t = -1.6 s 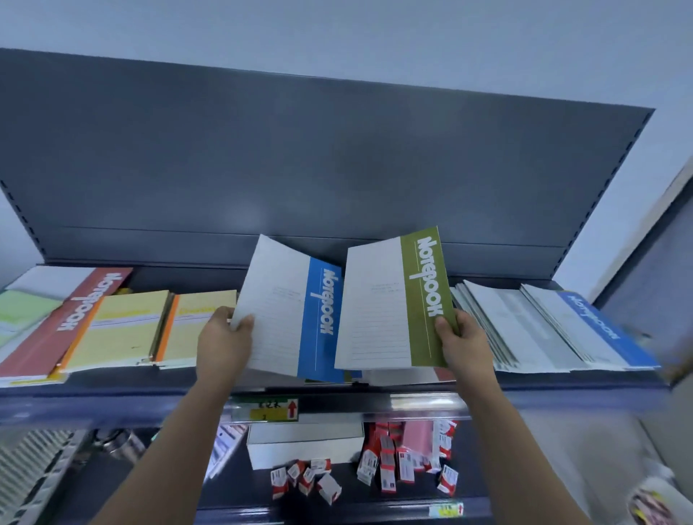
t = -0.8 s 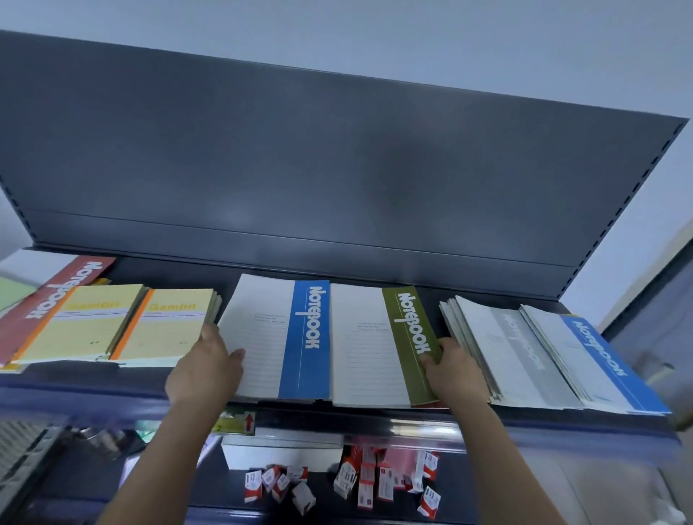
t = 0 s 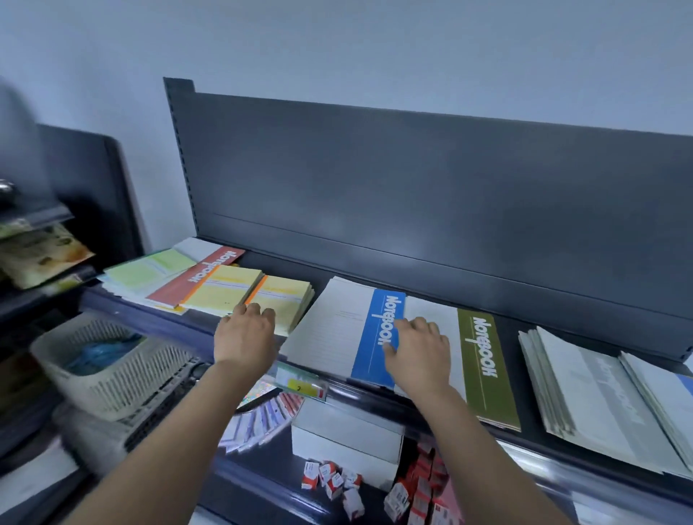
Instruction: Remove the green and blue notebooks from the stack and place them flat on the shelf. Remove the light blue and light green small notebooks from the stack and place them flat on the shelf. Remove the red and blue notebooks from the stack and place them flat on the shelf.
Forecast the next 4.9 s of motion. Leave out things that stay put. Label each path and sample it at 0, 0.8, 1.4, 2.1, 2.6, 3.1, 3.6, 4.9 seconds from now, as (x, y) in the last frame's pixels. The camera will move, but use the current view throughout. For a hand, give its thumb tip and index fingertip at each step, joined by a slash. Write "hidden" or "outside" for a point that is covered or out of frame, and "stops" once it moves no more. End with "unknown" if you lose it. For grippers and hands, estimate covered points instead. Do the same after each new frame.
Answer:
small light green Gambit notebook: (149, 268) (149, 268) (158, 273) (143, 254) (191, 241) (278, 272) (281, 299) (274, 297)
small light blue Gambit notebook: hidden hidden (138, 291) (131, 277) (157, 267) (213, 263) (224, 285) (221, 284)
left hand: (268, 330)/(266, 314) (98, 293)/(102, 285) (131, 273)/(114, 269) (123, 252)/(111, 248) (157, 260)/(160, 232) (198, 264)/(206, 245) (227, 290)/(212, 268) (147, 281)/(130, 273)
right hand: (386, 335)/(396, 317) (179, 287)/(191, 275) (153, 272)/(163, 271) (150, 251)/(171, 250) (201, 245)/(204, 246) (293, 265)/(293, 267) (280, 295)/(304, 292) (173, 278)/(180, 279)

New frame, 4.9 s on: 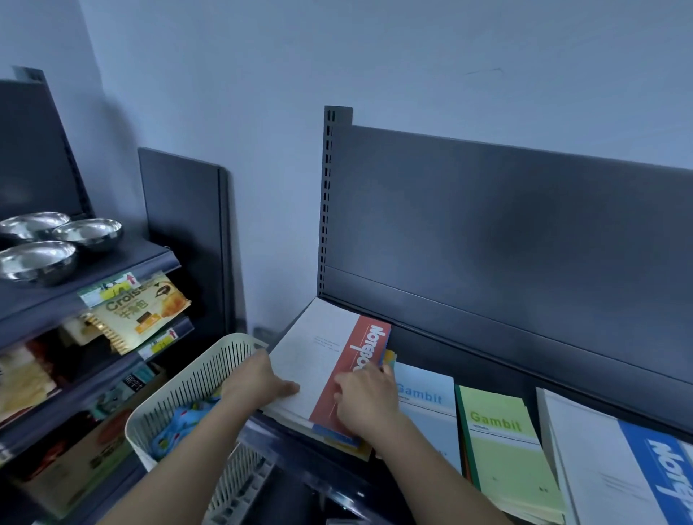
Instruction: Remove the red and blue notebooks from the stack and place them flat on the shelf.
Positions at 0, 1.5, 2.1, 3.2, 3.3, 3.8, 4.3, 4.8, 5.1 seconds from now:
large red-striped notebook: (327, 363) (295, 343) (329, 294) (622, 470) (622, 471) (597, 492) (596, 495) (610, 476) (610, 476)
large blue-striped notebook: hidden (345, 361) (414, 307) outside outside outside outside outside outside
left hand: (299, 385)/(272, 368) (258, 354)/(256, 350) (282, 314)/(287, 323) (624, 505)/(624, 511) (625, 503)/(623, 509) outside/(585, 519) outside outside outside
right hand: (340, 389)/(342, 385) (354, 345)/(365, 357) (443, 326)/(439, 347) outside outside outside outside outside outside

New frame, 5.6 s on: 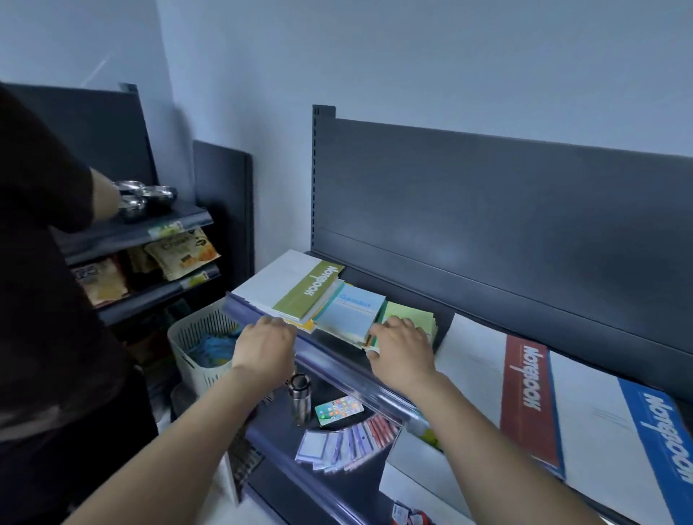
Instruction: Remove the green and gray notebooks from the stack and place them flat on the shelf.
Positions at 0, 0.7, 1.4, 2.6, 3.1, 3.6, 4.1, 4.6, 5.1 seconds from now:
large green-striped notebook: (289, 284) (289, 284) (283, 281) (336, 231) (395, 252) (510, 324) (493, 379) (476, 409) (462, 355)
gray-striped notebook: hidden hidden (313, 271) (263, 252) (306, 242) (391, 284) (435, 297) (502, 308) outside
left hand: (291, 344)/(291, 332) (260, 287)/(250, 282) (266, 289)/(249, 277) (246, 257)/(245, 254) (287, 249)/(283, 249) (363, 291)/(356, 290) (403, 305)/(396, 304) (463, 311)/(459, 312) (630, 388)/(636, 385)
right hand: (369, 346)/(371, 330) (296, 293)/(307, 287) (285, 291)/(295, 289) (339, 249)/(336, 254) (398, 275)/(394, 275) (546, 369)/(541, 367) (550, 406)/(549, 405) (545, 390)/(553, 400) outside

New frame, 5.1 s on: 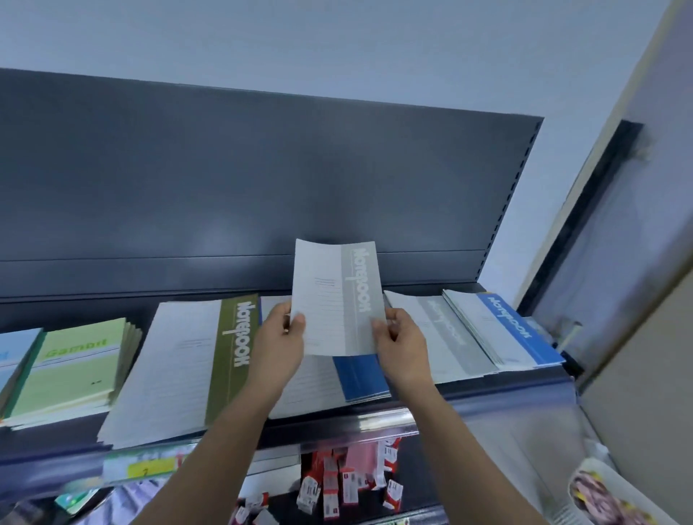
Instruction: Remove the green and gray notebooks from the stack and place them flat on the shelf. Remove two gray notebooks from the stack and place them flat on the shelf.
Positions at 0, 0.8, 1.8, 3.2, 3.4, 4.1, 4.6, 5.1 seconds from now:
gray-striped notebook: (338, 299) (439, 333) (447, 353) stops
gray-striped notebook: outside outside outside outside outside outside outside (70, 319)
gray-striped notebook: outside outside outside outside outside outside outside (189, 319)
left hand: (297, 310)/(304, 304) (433, 343)/(413, 333) (194, 445)/(183, 424) outside outside outside outside (32, 364)/(45, 360)
right hand: (376, 318)/(373, 317) (479, 338)/(480, 344) (279, 394)/(267, 371) outside outside outside outside (230, 335)/(226, 346)

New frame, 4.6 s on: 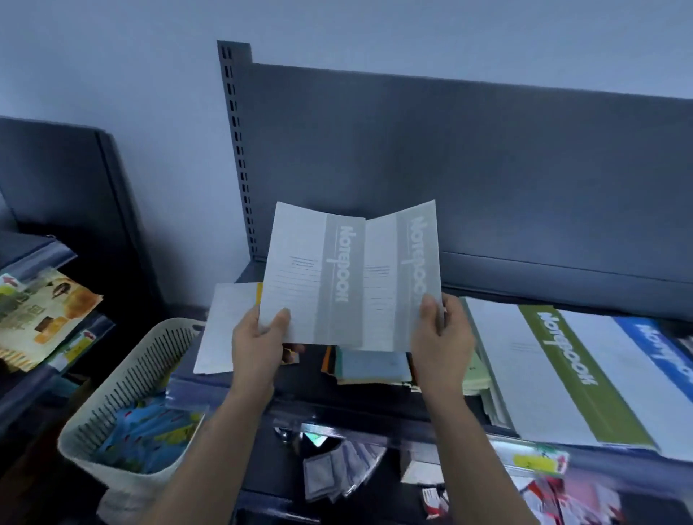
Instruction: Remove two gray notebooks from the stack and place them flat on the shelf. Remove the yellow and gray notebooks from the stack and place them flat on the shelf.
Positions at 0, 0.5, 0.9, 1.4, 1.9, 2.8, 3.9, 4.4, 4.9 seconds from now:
gray-striped notebook: (314, 276) (490, 309) (670, 348) outside outside outside outside stops
gray-striped notebook: (401, 279) (646, 342) outside outside outside outside outside stops
left hand: (285, 311)/(286, 308) (483, 349)/(485, 346) outside/(692, 385) outside outside outside outside/(627, 496) outside/(395, 499) (241, 390)/(234, 376)
right hand: (430, 298)/(425, 315) outside outside outside outside outside outside/(682, 409) (496, 424)/(471, 396) (318, 339)/(316, 331)

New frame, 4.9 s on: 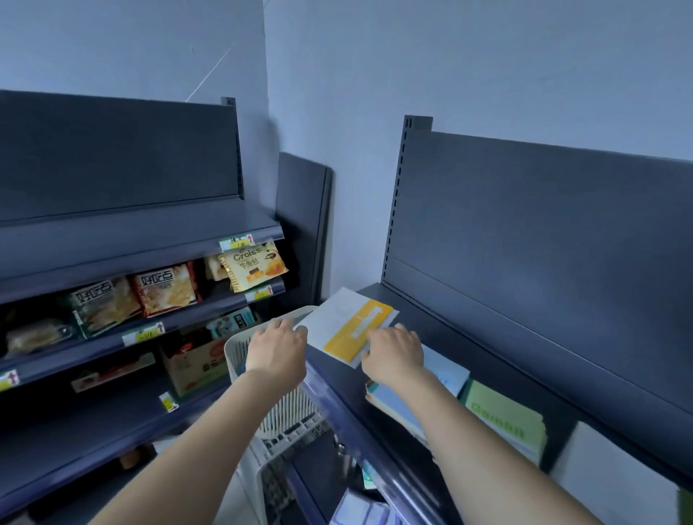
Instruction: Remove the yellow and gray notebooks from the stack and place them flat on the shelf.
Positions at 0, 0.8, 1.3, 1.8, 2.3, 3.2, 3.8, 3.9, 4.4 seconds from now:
yellow-striped notebook: (344, 324) (326, 303) (345, 267) (445, 322) outside hidden hidden hidden hidden
gray-striped notebook: hidden (353, 304) (376, 300) (539, 373) outside hidden hidden hidden hidden
left hand: (295, 346)/(299, 336) (306, 311)/(298, 306) (322, 292)/(324, 289) (408, 341)/(411, 343) outside unknown
right hand: (367, 348)/(372, 343) (339, 324)/(345, 320) (386, 310)/(381, 314) (585, 422)/(578, 414) unknown

